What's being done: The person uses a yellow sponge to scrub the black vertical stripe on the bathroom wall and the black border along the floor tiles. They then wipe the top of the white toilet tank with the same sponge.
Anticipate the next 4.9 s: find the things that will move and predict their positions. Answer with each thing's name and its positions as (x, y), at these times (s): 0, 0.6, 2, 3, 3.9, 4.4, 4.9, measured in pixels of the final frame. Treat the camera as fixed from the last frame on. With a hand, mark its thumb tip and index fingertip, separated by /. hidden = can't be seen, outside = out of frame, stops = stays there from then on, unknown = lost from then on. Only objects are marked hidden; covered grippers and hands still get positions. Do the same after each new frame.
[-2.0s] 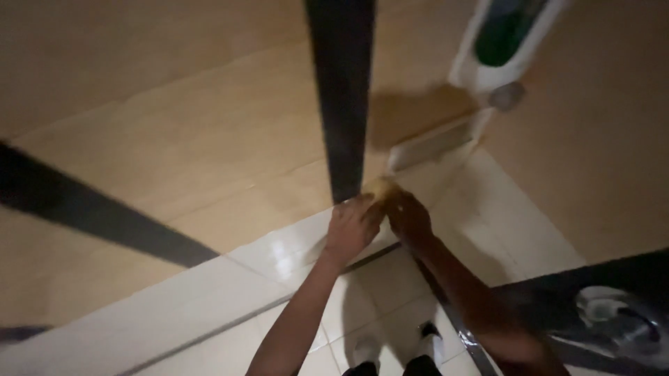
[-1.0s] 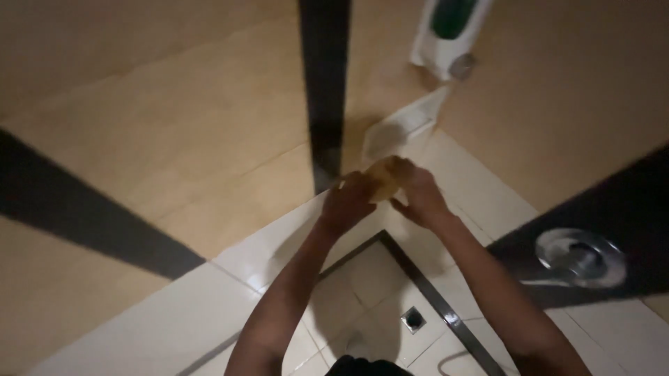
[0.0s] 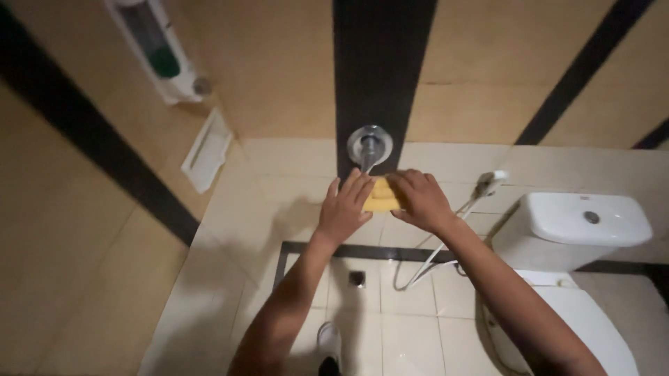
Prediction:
yellow sponge cloth: (382, 194) (380, 100) outside outside outside (437, 30) outside
left hand: (369, 213)/(372, 179) (367, 118)/(372, 92) outside outside outside (419, 53)/(427, 28) outside
right hand: (395, 214)/(389, 175) (392, 113)/(377, 92) outside outside outside (448, 37)/(441, 16) outside

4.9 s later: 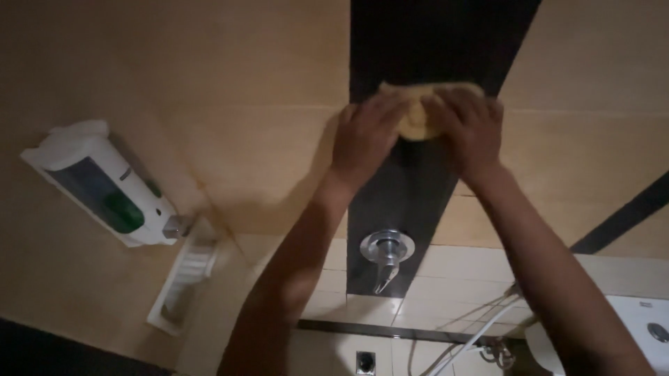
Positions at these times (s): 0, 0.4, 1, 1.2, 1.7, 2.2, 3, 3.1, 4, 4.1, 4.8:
yellow sponge cloth: (420, 110) (401, 155) (388, 187) (382, 216) (417, 140) (368, 199) (424, 68) (419, 87) (356, 239) (352, 246) (325, 272)
left hand: (390, 130)/(405, 104) (380, 169)/(388, 148) (369, 204)/(373, 185) (364, 228)/(370, 212) (396, 147)/(408, 126) (351, 207)/(357, 185) (383, 79)/(398, 49) (382, 100)/(394, 74) (339, 250)/(344, 231) (337, 258)/(341, 236) (312, 284)/(321, 264)
right hand: (432, 123)/(428, 99) (416, 163)/(405, 146) (399, 209)/(387, 185) (397, 231)/(378, 214) (442, 151)/(425, 133) (389, 211)/(373, 194) (452, 89)/(447, 53) (443, 107)/(439, 77) (374, 255)/(362, 233) (369, 263)/(360, 239) (331, 286)/(330, 265)

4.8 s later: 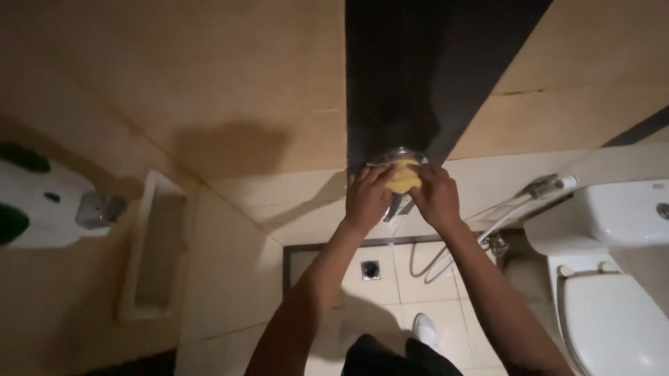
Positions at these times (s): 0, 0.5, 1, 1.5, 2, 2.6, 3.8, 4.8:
yellow sponge cloth: (402, 175) (392, 180) (395, 177) (403, 158) (430, 131) outside outside (566, 121)
left hand: (386, 189)/(396, 167) (373, 191)/(383, 170) (374, 191)/(384, 170) (386, 175)/(390, 151) (417, 139)/(425, 113) outside outside (538, 140)/(559, 121)
right hand: (411, 190)/(409, 167) (404, 196)/(402, 170) (407, 190)/(405, 165) (420, 178)/(412, 153) (451, 139)/(438, 123) outside outside (587, 134)/(573, 113)

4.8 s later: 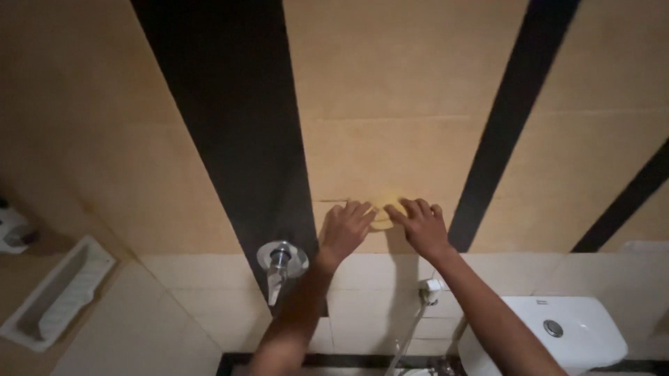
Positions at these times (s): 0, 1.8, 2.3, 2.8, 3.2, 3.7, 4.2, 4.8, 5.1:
yellow sponge cloth: (385, 210) (495, 43) (500, 80) (552, 28) (519, 97) (484, 188) (518, 119) (499, 215) (494, 219)
left hand: (367, 222)/(373, 208) (474, 50)/(474, 31) (460, 88)/(487, 73) (504, 31)/(539, 9) (480, 109)/(506, 97) (458, 196)/(473, 185) (483, 138)/(512, 116) (481, 225)/(492, 212) (472, 227)/(484, 215)

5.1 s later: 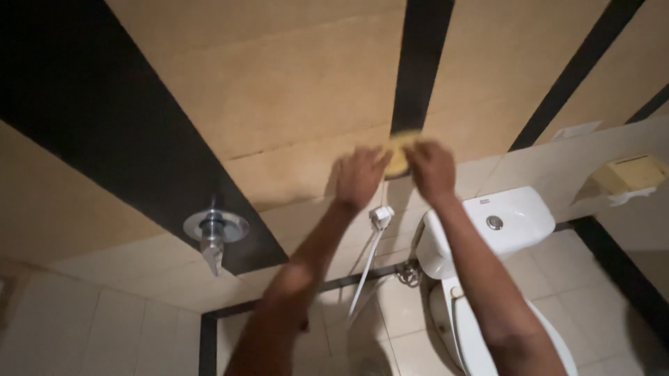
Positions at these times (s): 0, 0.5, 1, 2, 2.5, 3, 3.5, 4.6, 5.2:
yellow sponge cloth: (398, 155) (377, 146) (395, 127) (262, 79) (75, 107) outside outside outside outside
left hand: (378, 165)/(388, 150) (362, 160)/(366, 141) (375, 148)/(384, 127) (231, 101)/(232, 62) (59, 130)/(28, 93) outside outside outside outside
right hand: (408, 154)/(408, 145) (393, 153)/(382, 138) (408, 135)/(401, 123) (296, 80)/(278, 63) (130, 112)/(84, 91) outside outside outside (23, 267)/(4, 257)

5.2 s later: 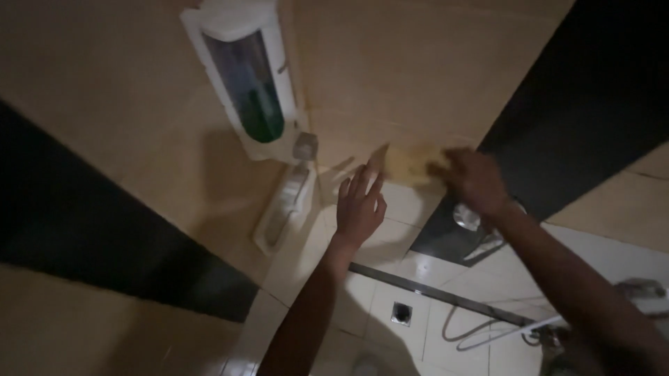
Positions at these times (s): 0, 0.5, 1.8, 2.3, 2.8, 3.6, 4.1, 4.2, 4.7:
yellow sponge cloth: (412, 165) (461, 176) (508, 182) (488, 232) (499, 241) (525, 263) (610, 313) (636, 327) (654, 357)
left hand: (379, 197)/(383, 171) (435, 205)/(443, 182) (481, 198)/(495, 181) (470, 245)/(483, 225) (481, 252)/(492, 230) (496, 275)/(510, 249) (572, 317)/(594, 298) (593, 332)/(620, 308) (612, 363)/(643, 333)
right hand: (440, 186)/(428, 172) (481, 205)/(473, 188) (527, 205)/(521, 189) (508, 249)/(504, 224) (524, 260)/(515, 235) (548, 282)/(545, 259) (635, 341)/(630, 314) (661, 361)/(652, 329) outside

